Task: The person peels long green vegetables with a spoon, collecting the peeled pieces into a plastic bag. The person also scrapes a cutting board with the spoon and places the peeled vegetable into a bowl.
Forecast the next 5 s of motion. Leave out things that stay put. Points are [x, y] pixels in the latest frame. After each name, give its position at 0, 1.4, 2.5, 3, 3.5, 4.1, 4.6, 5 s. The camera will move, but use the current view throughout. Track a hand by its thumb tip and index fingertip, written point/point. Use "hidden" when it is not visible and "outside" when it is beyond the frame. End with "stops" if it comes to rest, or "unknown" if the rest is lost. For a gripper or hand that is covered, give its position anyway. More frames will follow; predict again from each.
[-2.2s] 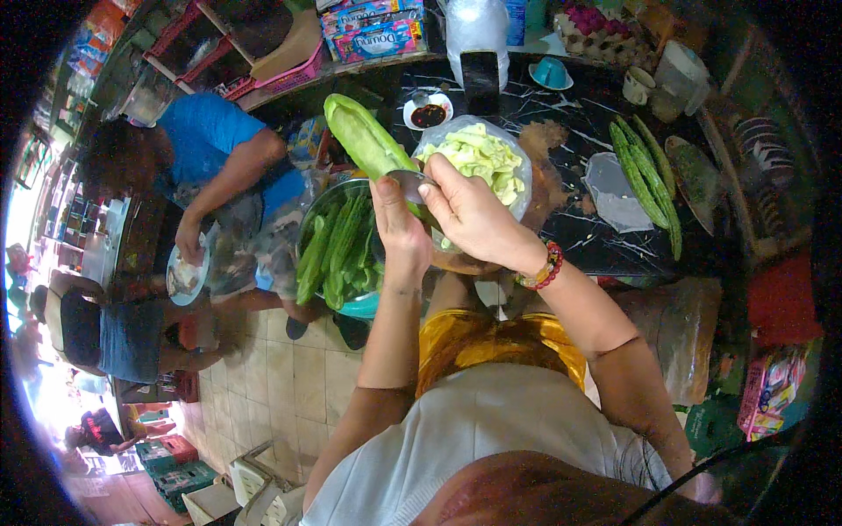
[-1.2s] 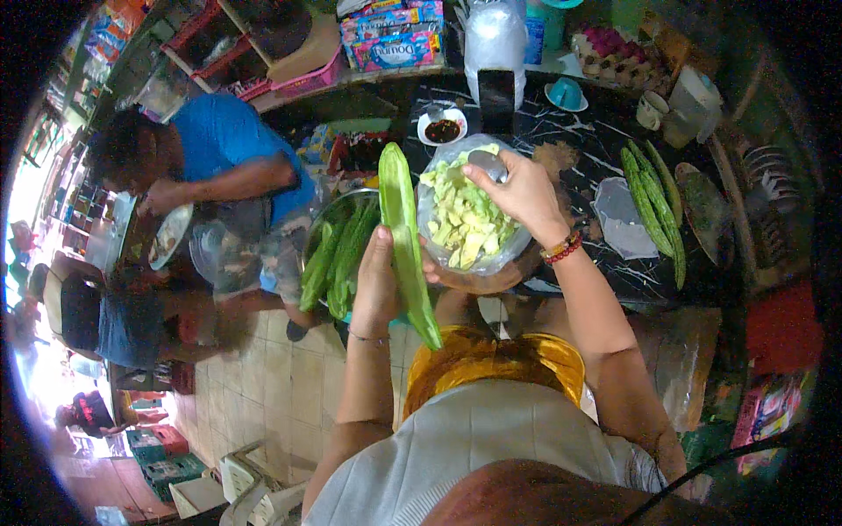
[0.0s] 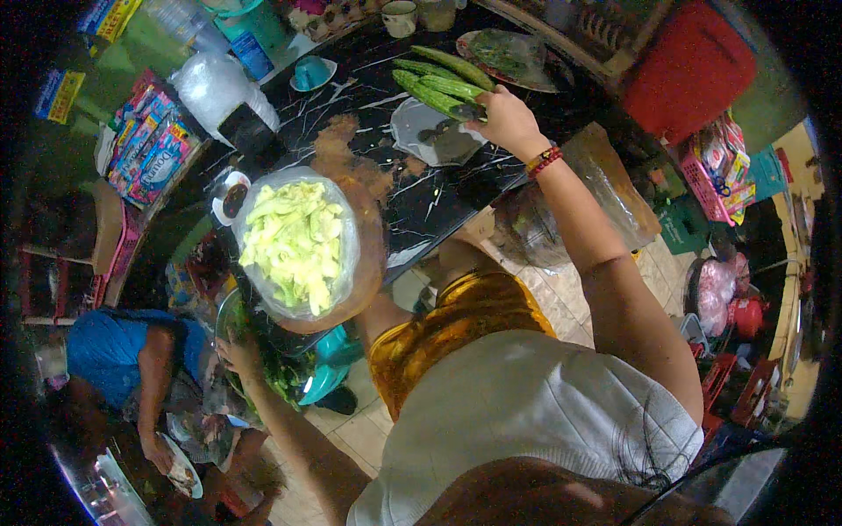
metal spoon: [471, 113] [502, 111] stops
left hand: [247, 329]/[227, 323] [529, 191]/[510, 149] [441, 167]/[402, 152] [441, 127]/[401, 116] [405, 114]/[370, 119] [457, 210]/[405, 187] [443, 193]/[415, 174] [437, 183]/[392, 171]
right hand: [470, 126]/[482, 105] [510, 122]/[509, 102] [509, 124]/[514, 105] [511, 119]/[512, 103] stops

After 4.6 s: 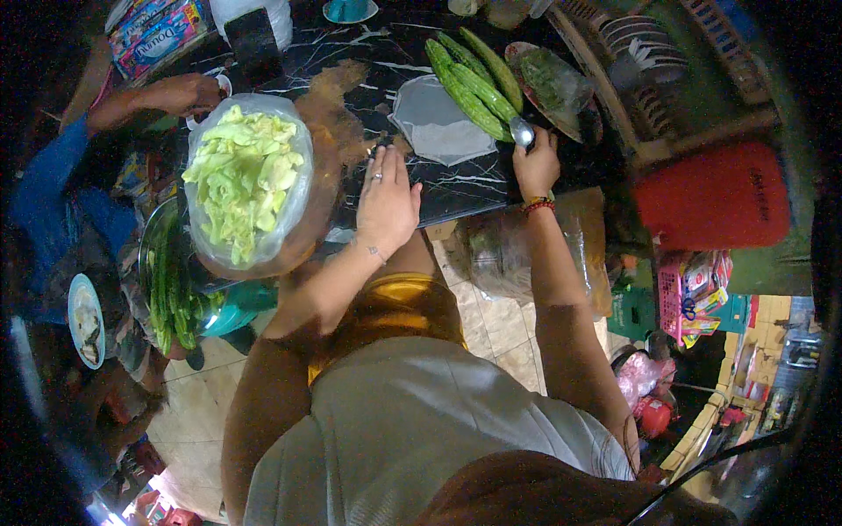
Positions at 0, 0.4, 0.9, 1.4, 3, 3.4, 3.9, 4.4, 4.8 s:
left hand: [417, 184]/[398, 153] [415, 172]/[376, 140] [415, 177]/[374, 144] [422, 197]/[395, 158] [373, 150]/[358, 124] [364, 144]/[355, 124] [359, 111]/[358, 120] [364, 133]/[366, 133] [398, 159]/[400, 137]

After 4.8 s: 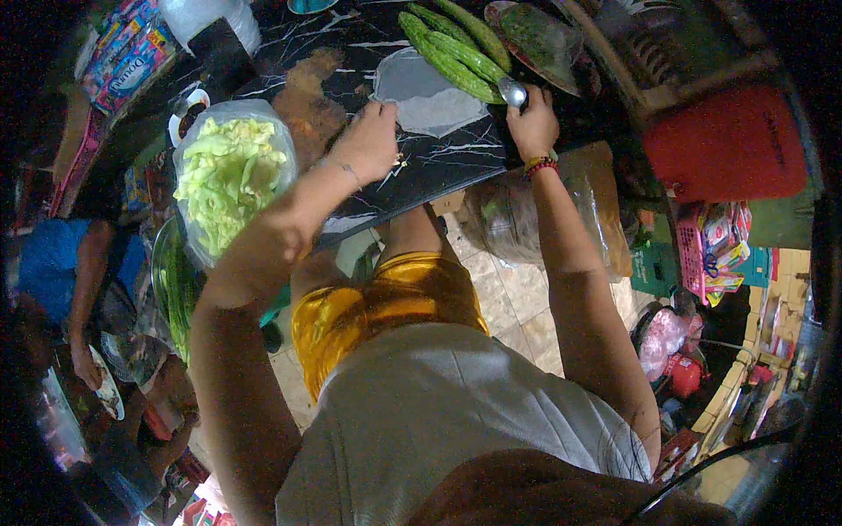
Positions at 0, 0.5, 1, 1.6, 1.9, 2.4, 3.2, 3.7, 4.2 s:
left hand: [390, 137]/[389, 115] [392, 160]/[387, 134] [413, 178]/[407, 148] [392, 208]/[395, 191] [392, 201]/[391, 198] [377, 136]/[375, 133] [176, 203]/[169, 194] [194, 205]/[194, 194] [181, 197]/[182, 188]

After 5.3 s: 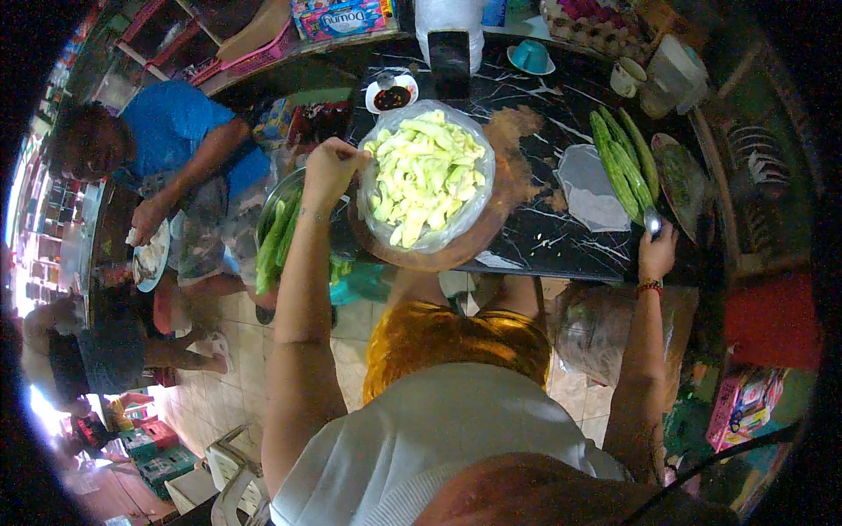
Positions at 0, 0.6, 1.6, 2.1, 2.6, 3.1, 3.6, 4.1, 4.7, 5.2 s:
left hand: [364, 157]/[355, 154] [364, 151]/[359, 143] [377, 133]/[358, 104] [562, 276]/[559, 225] [559, 279]/[574, 261] [527, 254]/[552, 237] [541, 263]/[545, 260] [547, 248]/[554, 245] [403, 128]/[407, 124] [408, 101]/[403, 91]

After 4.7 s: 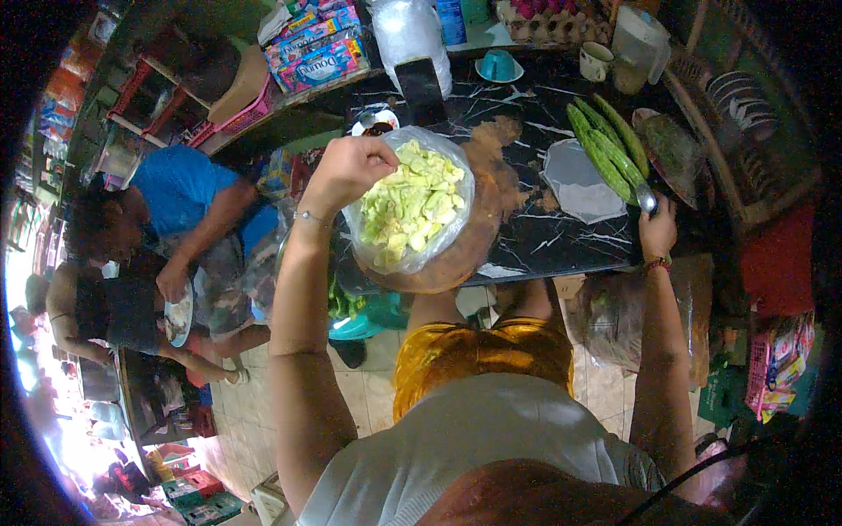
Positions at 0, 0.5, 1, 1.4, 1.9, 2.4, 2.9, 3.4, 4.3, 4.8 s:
metal spoon: [646, 199] [647, 200] [645, 200] [643, 197] [637, 194] [651, 192] [641, 194] hidden hidden [490, 196]
long green gourd half: [617, 159] [617, 159] [617, 159] [617, 159] [617, 159] [617, 159] [617, 159] [662, 167] [408, 168] [387, 175]
clear plastic bag of pale green gourd pieces: [410, 201] [407, 199] [405, 197] [418, 197] [418, 197] [402, 199] [378, 214] [397, 201] [403, 193] [403, 193]
left hand: [384, 165]/[388, 160] [385, 137]/[380, 129] [385, 118]/[379, 104] [535, 303]/[537, 257] [480, 223]/[486, 212] [426, 202]/[426, 179] [387, 261]/[377, 238] [400, 270]/[397, 262] [414, 244]/[397, 192] [467, 220]/[451, 176]
right hand: [646, 208]/[658, 194] [646, 208]/[660, 193] [642, 207]/[656, 195] [641, 209]/[654, 195] [639, 207]/[648, 193] [644, 193]/[655, 182] [642, 195]/[650, 188] [672, 179]/[678, 169] [458, 136]/[451, 133] [483, 206]/[481, 184]

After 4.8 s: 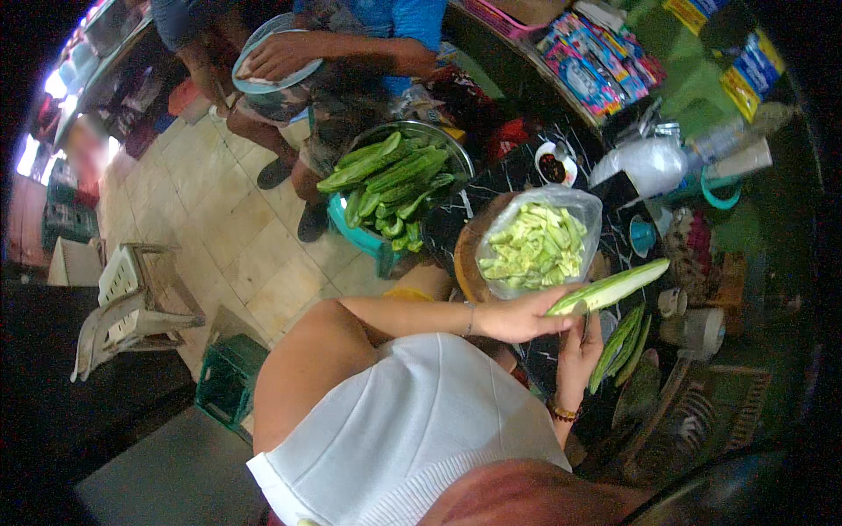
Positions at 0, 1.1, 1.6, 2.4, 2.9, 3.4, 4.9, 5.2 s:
metal spoon: [580, 316] [629, 349] [623, 347] [603, 270] [599, 261] [598, 260] hidden [594, 266]
long green gourd half: [609, 288] [582, 318] [580, 311] [558, 263] [565, 263] [579, 265] [588, 267] [572, 265]
left hand: [572, 324]/[587, 286] [539, 325]/[560, 307] [544, 303]/[556, 295] [541, 243]/[543, 248] [553, 249]/[554, 246] [552, 268]/[564, 251] [561, 242]/[562, 257] [567, 245]/[562, 247]
right hand: [574, 318]/[582, 301] [635, 332]/[624, 336] [634, 334]/[618, 343] [603, 273]/[608, 280] [597, 268]/[604, 275] [596, 266]/[598, 271] [583, 269]/[590, 264] [597, 280]/[602, 276]

